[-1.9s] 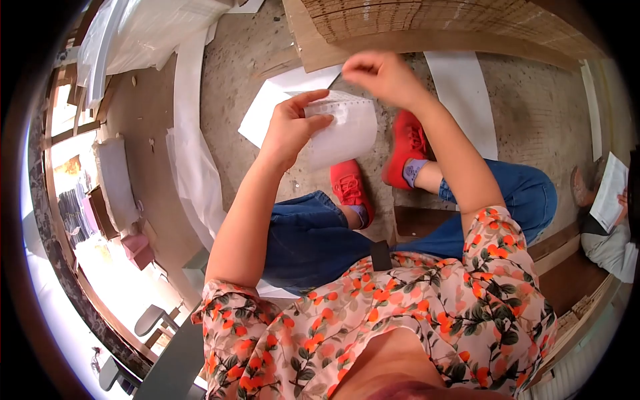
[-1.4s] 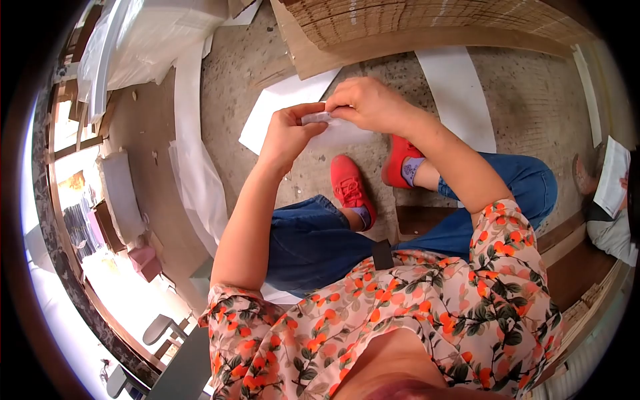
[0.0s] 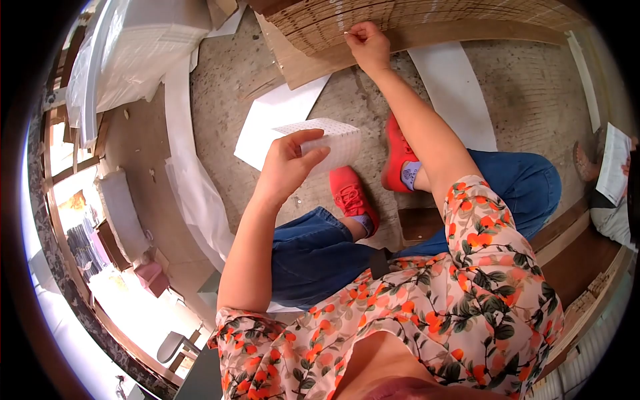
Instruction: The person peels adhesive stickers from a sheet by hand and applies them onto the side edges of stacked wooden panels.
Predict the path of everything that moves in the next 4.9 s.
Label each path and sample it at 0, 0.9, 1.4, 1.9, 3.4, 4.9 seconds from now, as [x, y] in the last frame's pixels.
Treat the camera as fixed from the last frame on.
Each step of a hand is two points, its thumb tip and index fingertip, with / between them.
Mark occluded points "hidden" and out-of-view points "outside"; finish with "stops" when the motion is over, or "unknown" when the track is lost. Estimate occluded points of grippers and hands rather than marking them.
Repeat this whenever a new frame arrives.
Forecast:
white sticker sheet: [328, 143] [331, 141] [322, 131] [327, 144] [327, 142] [324, 138]
left hand: [325, 152]/[323, 137] [327, 154]/[325, 142] [316, 137]/[308, 124] stops
right hand: [347, 33]/[354, 29] [344, 35]/[353, 32] [348, 60]/[355, 59] [343, 126]/[338, 120] [349, 38]/[356, 36] [356, 46]/[361, 44]

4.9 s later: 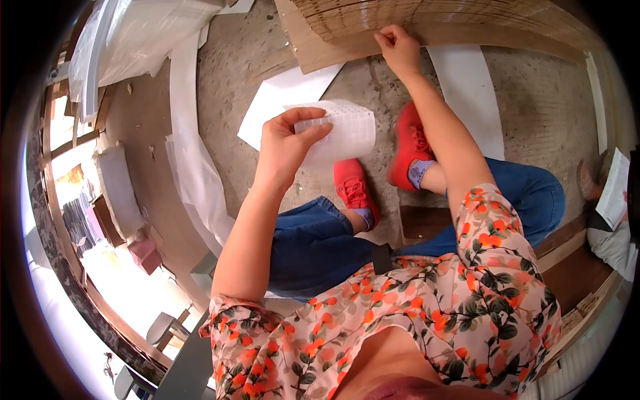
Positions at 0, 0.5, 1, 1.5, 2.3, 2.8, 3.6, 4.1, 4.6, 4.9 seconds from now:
white sticker sheet: [337, 129] [333, 133] [330, 132] [338, 130] [362, 141] [382, 72] [395, 78] [363, 154] [362, 114] [376, 101]
left hand: [327, 128]/[323, 118] [321, 126]/[316, 113] [320, 129]/[313, 117] [330, 134]/[326, 120] [368, 128]/[362, 115] [406, 98]/[408, 90] [397, 124]/[390, 113] [367, 159]/[360, 146] [350, 169]/[350, 160] [357, 149]/[359, 142]
right hand: [376, 37]/[381, 35] [366, 115]/[363, 109] [371, 40]/[372, 39] [372, 30]/[377, 32] [348, 37]/[346, 29] [481, 115]/[480, 109] [516, 203]/[519, 189] [490, 207]/[494, 192] [482, 192]/[485, 177] [490, 159]/[488, 145]

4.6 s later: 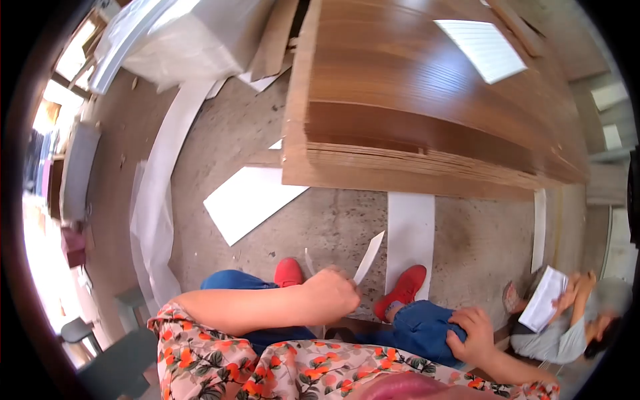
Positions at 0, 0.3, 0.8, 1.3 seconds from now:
white sticker sheet: [367, 260] [379, 248] [366, 223] [370, 223]
left hand: [343, 306]/[344, 298] [352, 289]/[354, 282] [354, 253]/[353, 251] [355, 270]/[356, 262]
right hand: [451, 333]/[455, 323] [463, 310]/[463, 299] [466, 257]/[462, 250] [453, 259]/[451, 252]

